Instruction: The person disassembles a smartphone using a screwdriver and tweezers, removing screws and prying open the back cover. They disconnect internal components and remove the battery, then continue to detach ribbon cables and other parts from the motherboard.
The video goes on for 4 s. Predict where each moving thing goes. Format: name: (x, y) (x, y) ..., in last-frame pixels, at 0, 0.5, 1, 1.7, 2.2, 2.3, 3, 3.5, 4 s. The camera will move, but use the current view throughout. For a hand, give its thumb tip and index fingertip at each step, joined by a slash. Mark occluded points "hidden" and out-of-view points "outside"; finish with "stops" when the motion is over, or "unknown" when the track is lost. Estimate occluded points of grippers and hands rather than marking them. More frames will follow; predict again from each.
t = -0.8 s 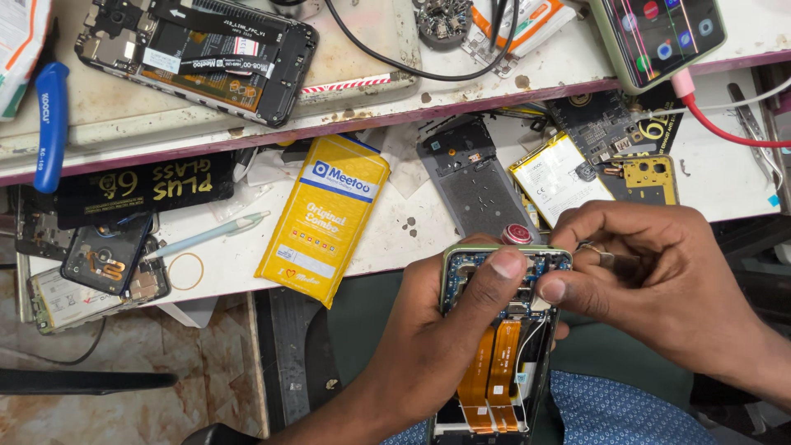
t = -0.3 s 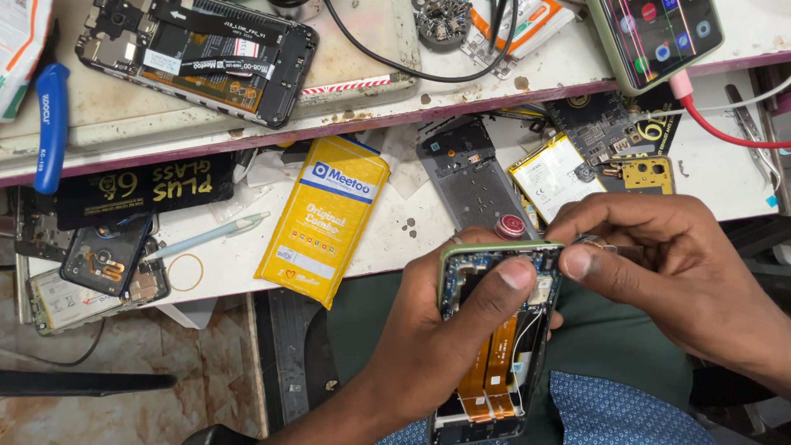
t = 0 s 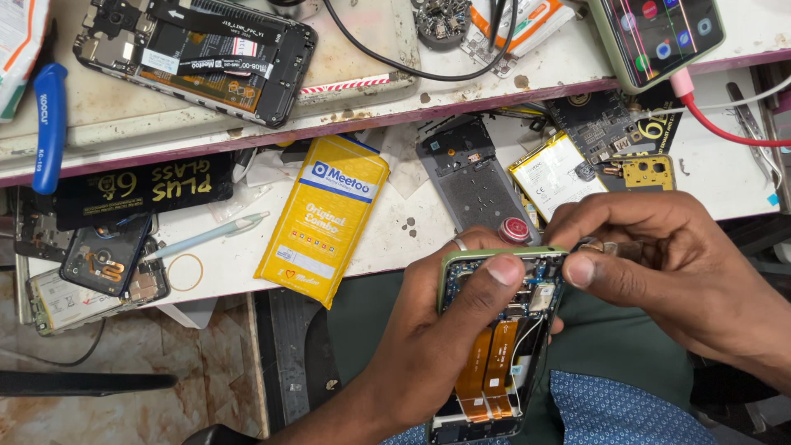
opened green smartphone with orange ribbon cables: (492, 346) (479, 336) (482, 337) (484, 338) (482, 338) (483, 338) (482, 337) (493, 340) (489, 341)
blue phone motherboard: (508, 288) (488, 266) (492, 274) (491, 270) (492, 273) (492, 273) (480, 287) (487, 270) (486, 270)
left hand: (505, 261)/(533, 281) (467, 231)/(522, 243) (420, 218)/(509, 251) (427, 212)/(525, 248) (440, 212)/(525, 245) (437, 215)/(526, 250) (417, 215)/(512, 228) (421, 228)/(490, 216) (403, 227)/(468, 201)
right hand: (578, 270)/(559, 261) (552, 293)/(542, 217) (541, 293)/(553, 249) (562, 262)/(559, 243) (568, 260)/(572, 234) (560, 257)/(565, 231) (516, 326)/(507, 268) (511, 312)/(511, 270) (512, 312)/(537, 220)

